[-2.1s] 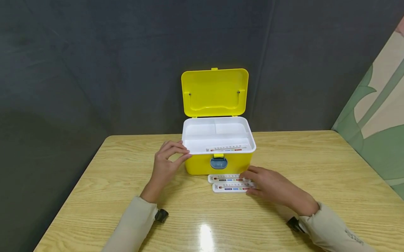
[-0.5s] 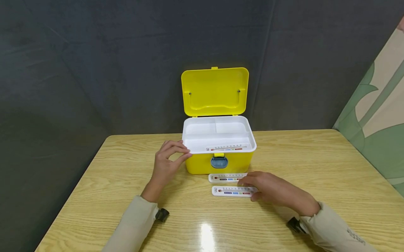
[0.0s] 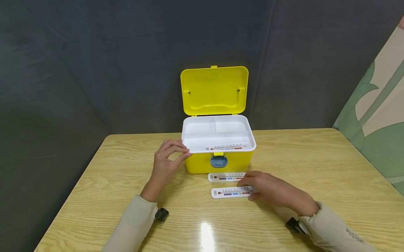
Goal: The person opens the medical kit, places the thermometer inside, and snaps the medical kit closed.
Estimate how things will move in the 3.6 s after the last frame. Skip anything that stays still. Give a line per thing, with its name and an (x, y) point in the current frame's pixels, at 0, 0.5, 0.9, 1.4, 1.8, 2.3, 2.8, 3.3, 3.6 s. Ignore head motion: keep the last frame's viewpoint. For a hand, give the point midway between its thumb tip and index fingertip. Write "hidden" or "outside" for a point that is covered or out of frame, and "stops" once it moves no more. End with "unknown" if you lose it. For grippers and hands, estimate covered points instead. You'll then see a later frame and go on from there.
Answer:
white thermometer: (234, 192) (233, 192) (234, 192) (234, 189) (234, 188) (232, 184) (233, 182) (231, 175) (231, 167)
right hand: (249, 193) (246, 193) (246, 192) (244, 189) (244, 187) (245, 183) (245, 180) (245, 173) (246, 165)

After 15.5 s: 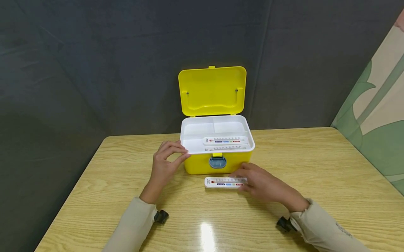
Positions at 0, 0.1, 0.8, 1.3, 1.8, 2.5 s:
white thermometer: (227, 183) (227, 182) (228, 182) (228, 181) (227, 178) (227, 167)
right hand: (238, 184) (239, 184) (240, 183) (240, 183) (240, 180) (239, 167)

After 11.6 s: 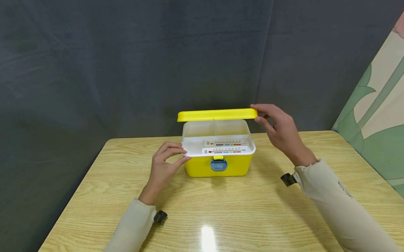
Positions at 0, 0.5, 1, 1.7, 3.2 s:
yellow medical kit lid: (217, 115) (218, 121) (218, 125) (218, 131) (217, 135)
left hand: (193, 157) (191, 156) (183, 146) (186, 145) (192, 153)
right hand: (258, 114) (258, 123) (258, 132) (257, 143) (246, 151)

